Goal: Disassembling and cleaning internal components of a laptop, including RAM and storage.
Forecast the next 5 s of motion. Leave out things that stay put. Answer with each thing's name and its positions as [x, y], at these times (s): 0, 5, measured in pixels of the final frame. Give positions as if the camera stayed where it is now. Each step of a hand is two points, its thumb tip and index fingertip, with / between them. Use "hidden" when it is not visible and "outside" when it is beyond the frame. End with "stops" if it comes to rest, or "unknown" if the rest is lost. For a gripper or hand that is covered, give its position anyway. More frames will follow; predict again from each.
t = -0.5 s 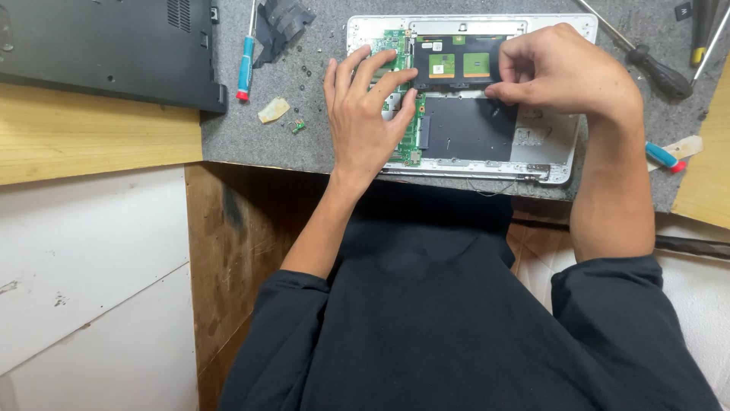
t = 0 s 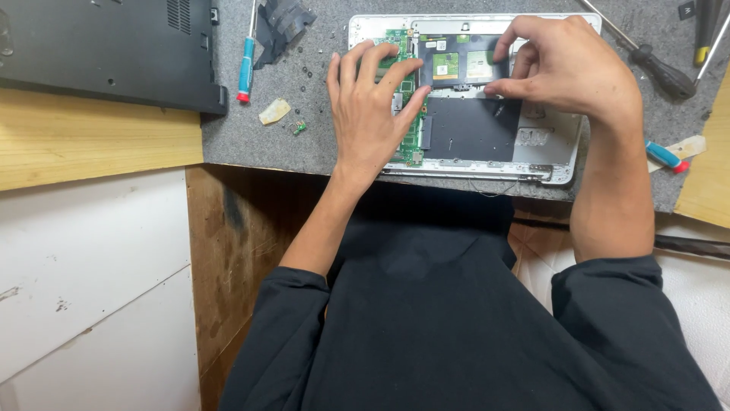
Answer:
fluffy brush with black and yellow handle: [705, 23] [380, 59]
left hand: [426, 84]/[417, 67] [389, 120]/[383, 87]
right hand: [486, 94]/[504, 66] [375, 63]/[358, 56]

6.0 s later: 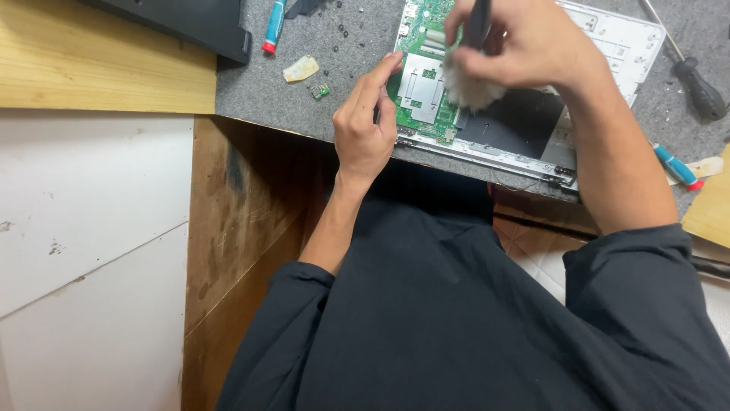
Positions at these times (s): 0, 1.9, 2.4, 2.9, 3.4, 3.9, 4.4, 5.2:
open silver laptop chassis with green motherboard: [516, 82] [513, 82] [504, 84] [500, 92] [504, 91] [502, 90] [501, 91] [506, 93]
small thin silvery scraper blade: hidden hidden [534, 102] [433, 111] [428, 108] [427, 108] stops
left hand: [377, 88]/[396, 57] [382, 79]/[384, 43] [424, 118]/[421, 91] stops
right hand: [460, 51]/[455, 47] [675, 114]/[675, 123] [573, 110]/[552, 100] [479, 112]/[443, 111] [476, 110]/[440, 109] [468, 108]/[437, 108] [455, 104]/[430, 105] [457, 111]/[433, 104]

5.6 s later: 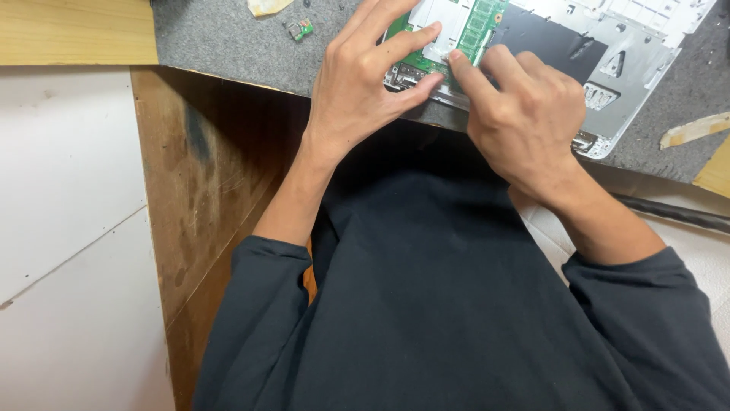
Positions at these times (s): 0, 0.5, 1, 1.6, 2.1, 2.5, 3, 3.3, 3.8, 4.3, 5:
open silver laptop chassis with green motherboard: [550, 31] [551, 21] [554, 16] [551, 22] stops
small thin silvery scraper blade: [444, 56] [440, 52] [434, 47] [440, 53] [434, 46] [439, 51] [438, 50] [441, 49] [435, 43] [429, 42] [444, 53]
right hand: [488, 65]/[459, 59] [485, 59]/[456, 53] [480, 56]/[449, 45] [485, 60]/[457, 54] [484, 60]/[448, 46] [488, 63]/[454, 54] [490, 67]/[452, 55] [493, 62]/[456, 53] [487, 53]/[449, 44] [479, 52]/[444, 44] [490, 63]/[457, 57]

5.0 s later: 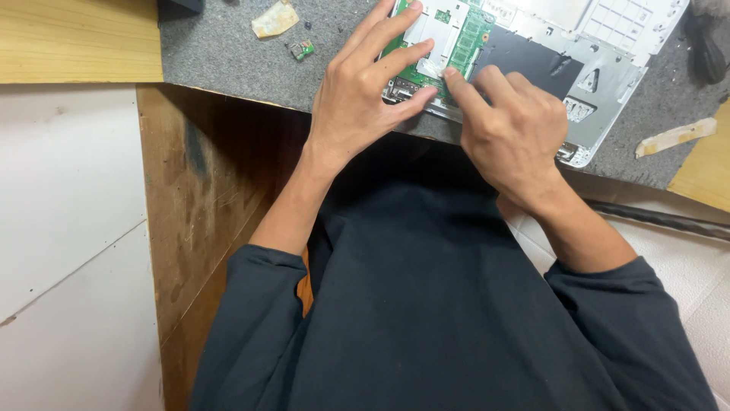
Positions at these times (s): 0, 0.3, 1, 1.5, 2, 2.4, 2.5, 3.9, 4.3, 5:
right hand: [480, 80]/[450, 74] [481, 79]/[452, 71] [472, 70]/[442, 60] [484, 81]/[445, 73] stops

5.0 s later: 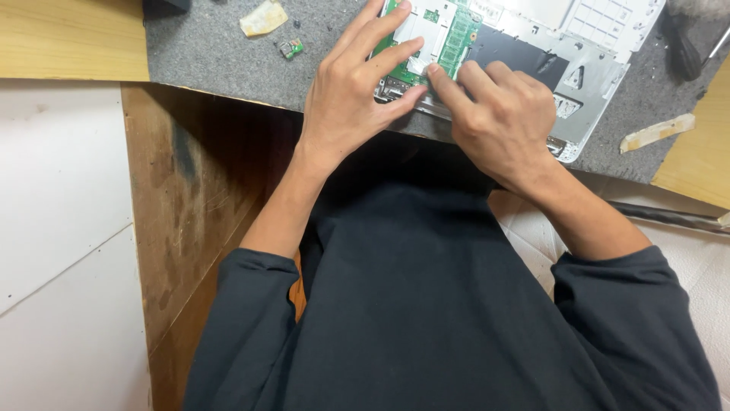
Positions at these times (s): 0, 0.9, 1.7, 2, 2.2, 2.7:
right hand: [465, 71]/[434, 69] [450, 69]/[434, 71] [451, 68]/[428, 66] [447, 67]/[429, 66] [445, 65]/[429, 68] [458, 74]/[431, 69]

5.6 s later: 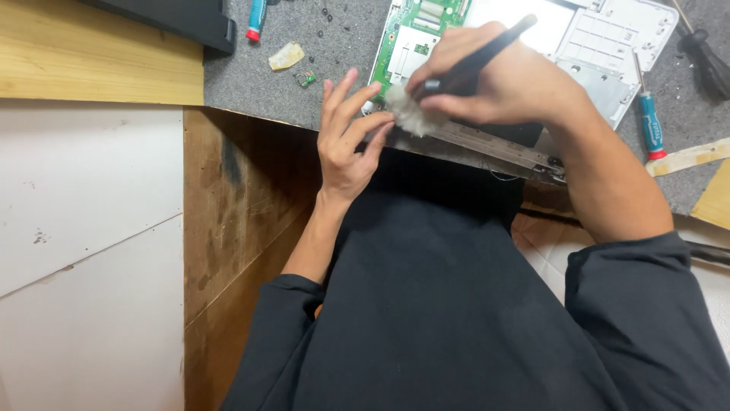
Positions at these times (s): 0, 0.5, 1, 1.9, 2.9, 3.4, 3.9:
open silver laptop chassis with green motherboard: [519, 74] [507, 67] [507, 67] [507, 67] [508, 61] [508, 57] [499, 64]
fluffy brush with black and yellow handle: [451, 78] [476, 58] [501, 39] [448, 70] [483, 5] [468, 44] outside
left hand: [391, 118]/[391, 116] [328, 61]/[349, 48] [334, 0]/outside [276, 79]/[285, 60] [372, 74]/[382, 70] [382, 75]/[387, 73] [378, 75]/[385, 75]

